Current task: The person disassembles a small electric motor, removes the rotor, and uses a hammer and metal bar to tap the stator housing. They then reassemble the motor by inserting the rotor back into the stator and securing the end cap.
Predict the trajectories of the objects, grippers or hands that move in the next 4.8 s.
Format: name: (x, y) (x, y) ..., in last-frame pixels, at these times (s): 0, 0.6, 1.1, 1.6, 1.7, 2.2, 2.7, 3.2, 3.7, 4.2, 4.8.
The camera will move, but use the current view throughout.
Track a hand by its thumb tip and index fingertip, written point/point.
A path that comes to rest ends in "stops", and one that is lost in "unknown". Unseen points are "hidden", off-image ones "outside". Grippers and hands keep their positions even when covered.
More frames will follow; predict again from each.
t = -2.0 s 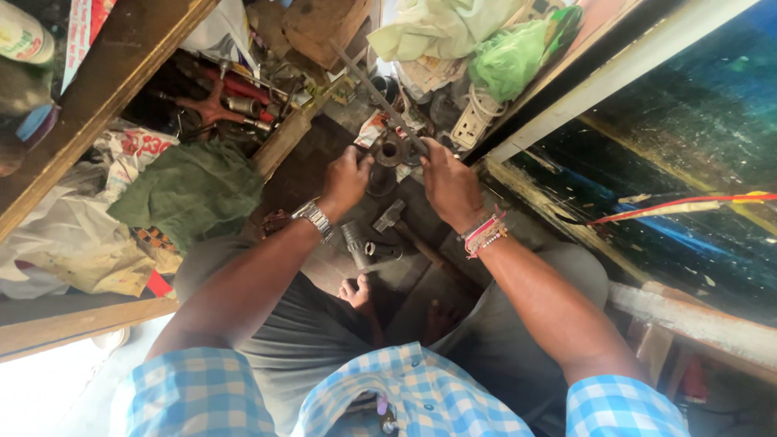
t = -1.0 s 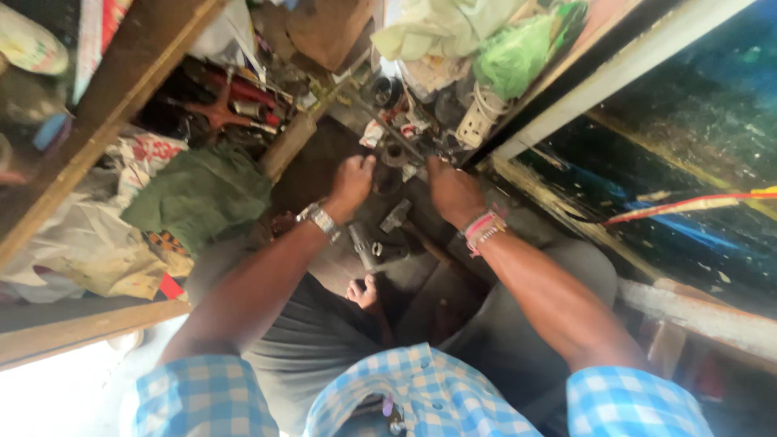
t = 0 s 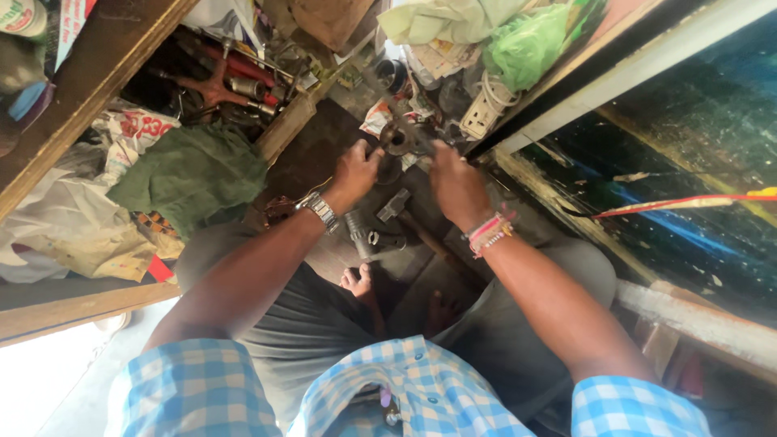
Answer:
long flat metal file: (391, 97) (395, 89) (389, 118) (397, 84) (392, 116) (399, 108) (390, 95) (393, 110) (401, 97) (397, 124) (403, 92)
left hand: (388, 143)/(377, 152) (381, 143)/(378, 158) (377, 141)/(379, 157) (378, 142)/(371, 155) (378, 142)/(371, 155) (376, 141)/(377, 158) (374, 138)/(380, 159) (376, 142)/(378, 161) (386, 137)/(374, 131) (387, 140)/(379, 136) (387, 135)/(379, 140)
right hand: (435, 161)/(437, 143) (436, 160)/(439, 144) (432, 162)/(433, 154) (432, 155)/(436, 137) (434, 161)/(435, 149) (437, 160)/(438, 150) (434, 162)/(435, 149) (439, 162)/(441, 159) (428, 154)/(435, 159) (425, 164)/(432, 163) (429, 156)/(439, 157)

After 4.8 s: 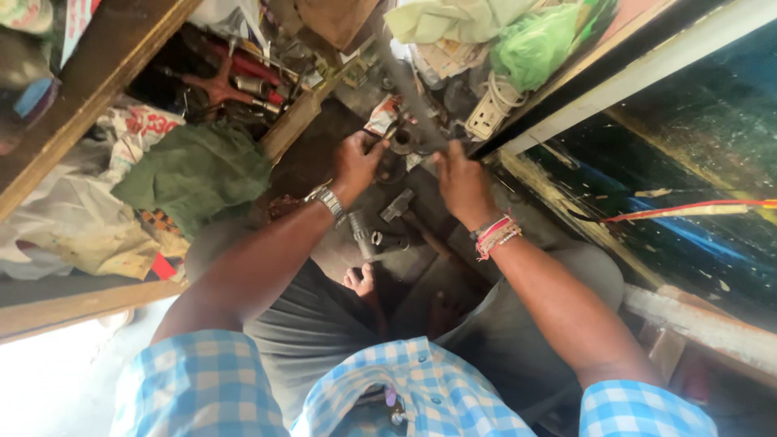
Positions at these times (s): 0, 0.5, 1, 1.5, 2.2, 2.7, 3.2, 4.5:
long flat metal file: (409, 92) (397, 107) (384, 124) (382, 123) (388, 121) (404, 111) (400, 104) (400, 99)

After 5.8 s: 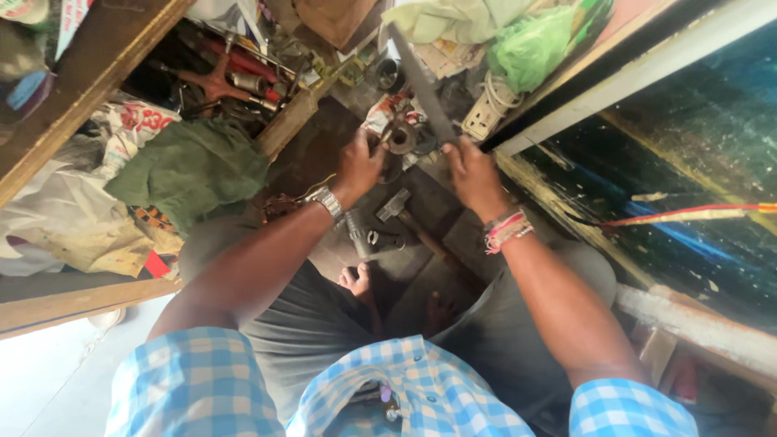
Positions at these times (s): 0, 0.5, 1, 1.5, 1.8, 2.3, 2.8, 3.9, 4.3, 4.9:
long flat metal file: (421, 85) (410, 93) (408, 98) (398, 110) (392, 119) (385, 122) (401, 94) (395, 108) (407, 89) (414, 99)
left hand: (390, 137)/(378, 127) (380, 138)/(375, 134) (383, 141)/(371, 136) (385, 133)/(376, 130) (385, 132)/(379, 129) (387, 132)/(380, 132) (386, 134)/(378, 135) (383, 131)/(384, 138) (383, 132)/(371, 132) (382, 142)/(369, 147)
right hand: (443, 147)/(451, 152) (439, 148)/(448, 155) (437, 151)/(449, 158) (431, 163)/(442, 168) (424, 167)/(435, 170) (418, 162)/(430, 164) (431, 152)/(443, 158) (429, 156)/(441, 161) (438, 149)/(448, 156) (443, 158)/(453, 166)

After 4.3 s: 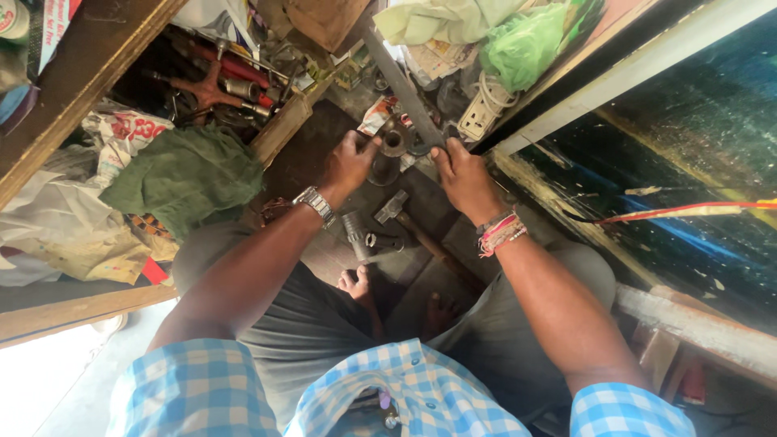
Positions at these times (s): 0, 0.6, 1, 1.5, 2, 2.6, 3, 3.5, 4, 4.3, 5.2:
long flat metal file: (402, 90) (410, 100) (392, 116) (405, 102) (392, 104) (394, 119) (392, 111) (391, 130) (403, 105) (397, 119) (390, 122)
thin metal motor shaft: (376, 140) (378, 143) (374, 153) (382, 152) (379, 155) (378, 155) (378, 158) (377, 160) (378, 160) stops
left hand: (380, 134)/(368, 134) (379, 144)/(366, 149) (378, 151)/(366, 157) (386, 152)/(379, 167) (383, 151)/(377, 171) (385, 152)/(377, 164) (387, 152)/(376, 161) (386, 154)/(369, 153) (386, 153)/(368, 145) (386, 154)/(369, 146) (388, 165)/(375, 151)
right hand: (434, 149)/(445, 157) (439, 159)/(450, 166) (432, 175)/(436, 160) (440, 172)/(446, 151) (435, 176)/(436, 162) (437, 176)/(437, 160) (437, 173)/(437, 155) (435, 174)/(434, 161) (437, 172)/(440, 154) (436, 176)/(437, 156) (437, 178)/(437, 163)

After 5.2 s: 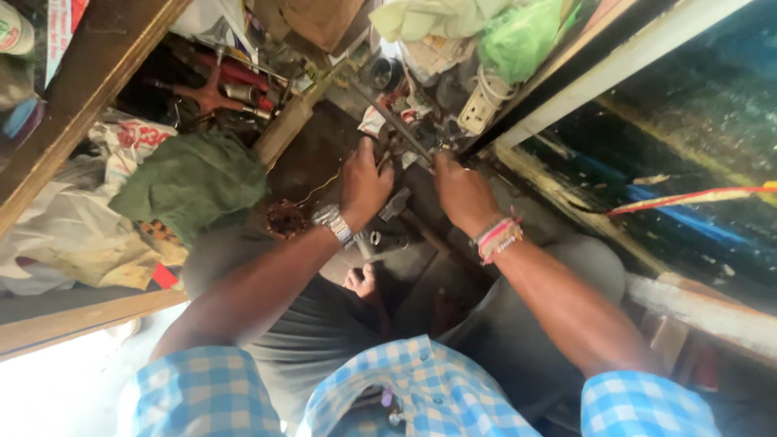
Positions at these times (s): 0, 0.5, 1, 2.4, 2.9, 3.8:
long flat metal file: (390, 119) (386, 111) (393, 121) (390, 112) (349, 122) hidden
thin metal motor shaft: (384, 160) (383, 156) (384, 158) (384, 157) (380, 154) (416, 141)
left hand: (389, 162)/(376, 148) (387, 160)/(374, 142) (388, 163)/(373, 149) (387, 164)/(372, 149) (389, 160)/(381, 137) (404, 153)/(409, 129)
right hand: (439, 173)/(438, 158) (435, 171)/(436, 152) (435, 171)/(436, 158) (435, 171)/(438, 155) (398, 168)/(400, 132) (422, 151)/(420, 126)

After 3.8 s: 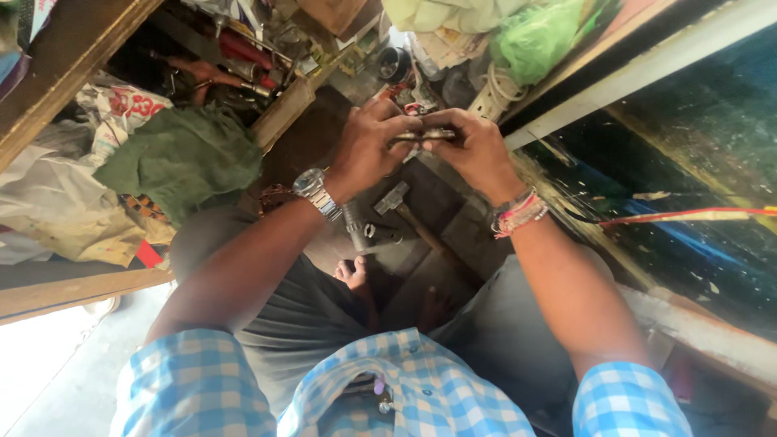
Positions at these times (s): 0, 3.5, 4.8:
thin metal motor shaft: (421, 136) (444, 145) (432, 211)
round stator with copper windings and yellow insulation: hidden (411, 38) (415, 92)
left hand: (409, 147)/(415, 123) (425, 168)/outside (393, 108)/(395, 81)
right hand: (427, 146)/(427, 121) (455, 101)/(464, 105) (436, 108)/(443, 82)

